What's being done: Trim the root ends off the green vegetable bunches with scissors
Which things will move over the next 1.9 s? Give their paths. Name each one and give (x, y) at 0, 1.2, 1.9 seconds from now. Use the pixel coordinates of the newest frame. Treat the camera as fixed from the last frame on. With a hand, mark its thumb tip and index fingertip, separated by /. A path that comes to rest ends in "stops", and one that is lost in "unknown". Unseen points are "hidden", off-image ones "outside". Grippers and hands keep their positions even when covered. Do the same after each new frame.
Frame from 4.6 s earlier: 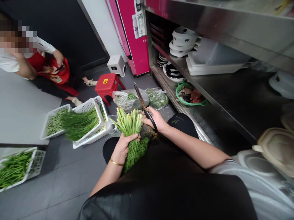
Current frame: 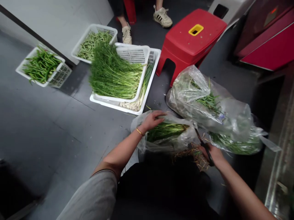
black-handled scissors: (204, 145) (188, 161) (179, 145)
clear plastic bag: (163, 133) (163, 131) (163, 123)
left hand: (164, 120)/(166, 116) (109, 79)/(111, 80) (161, 128)/(162, 128)
right hand: (197, 146)/(201, 152) (187, 166)/(188, 162) (181, 150)/(184, 146)

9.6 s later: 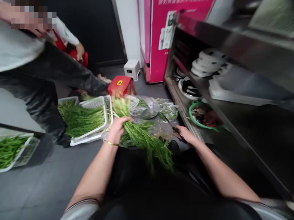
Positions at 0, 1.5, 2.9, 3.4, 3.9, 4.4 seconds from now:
black-handled scissors: (175, 129) (187, 130) (193, 124) (176, 129) (146, 136) (186, 127)
leafy green vegetable bunch: (136, 131) (163, 144) (155, 149) (154, 141) (148, 143) (125, 139)
left hand: (131, 116)/(132, 115) (172, 156)/(169, 146) (154, 163)/(164, 150) (156, 145)/(160, 135) (150, 134)/(153, 132) (108, 136)/(121, 129)
right hand: (173, 134)/(173, 134) (177, 136)/(183, 131) (176, 137)/(179, 128) (168, 133)/(172, 125) (152, 147)/(153, 141) (176, 132)/(179, 131)

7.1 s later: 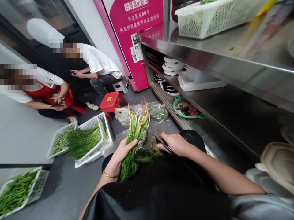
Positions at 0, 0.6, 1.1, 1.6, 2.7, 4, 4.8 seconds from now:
black-handled scissors: (162, 142) (160, 142) (162, 141) (166, 142) (163, 138) (167, 138) (166, 140)
left hand: (138, 140)/(138, 141) (139, 145)/(137, 139) (139, 146)/(137, 140) (139, 145)/(135, 144) (142, 147)/(139, 144) (140, 147)/(138, 144) (137, 148)/(135, 153)
right hand: (157, 145)/(163, 141) (157, 147)/(163, 142) (158, 145)/(164, 141) (162, 145)/(169, 143) (159, 143)/(167, 139) (164, 142)/(169, 138) (164, 146)/(170, 143)

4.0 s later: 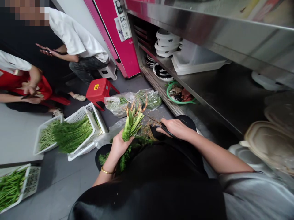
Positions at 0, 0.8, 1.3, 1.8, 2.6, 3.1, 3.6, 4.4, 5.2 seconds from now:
black-handled scissors: (161, 125) (160, 128) (161, 130) (158, 128) (164, 125) (164, 129) (163, 124) (162, 132) (135, 117)
leafy green vegetable bunch: (129, 131) (123, 134) (122, 134) (124, 135) (124, 134) (125, 135) (125, 136) (125, 136) hidden
left hand: (133, 137)/(130, 134) (129, 138)/(127, 143) (128, 138)/(127, 140) (130, 141)/(128, 136) (131, 138)/(129, 132) (132, 139)/(130, 133) (132, 143)/(130, 137) (133, 142)/(130, 137) unknown
right hand: (157, 129)/(163, 125) (158, 134)/(163, 130) (158, 134)/(164, 131) (156, 135)/(162, 130) (162, 130)/(167, 128) (160, 131)/(166, 129) (162, 129)/(168, 124) (166, 137)/(170, 136) (127, 135)/(125, 125)

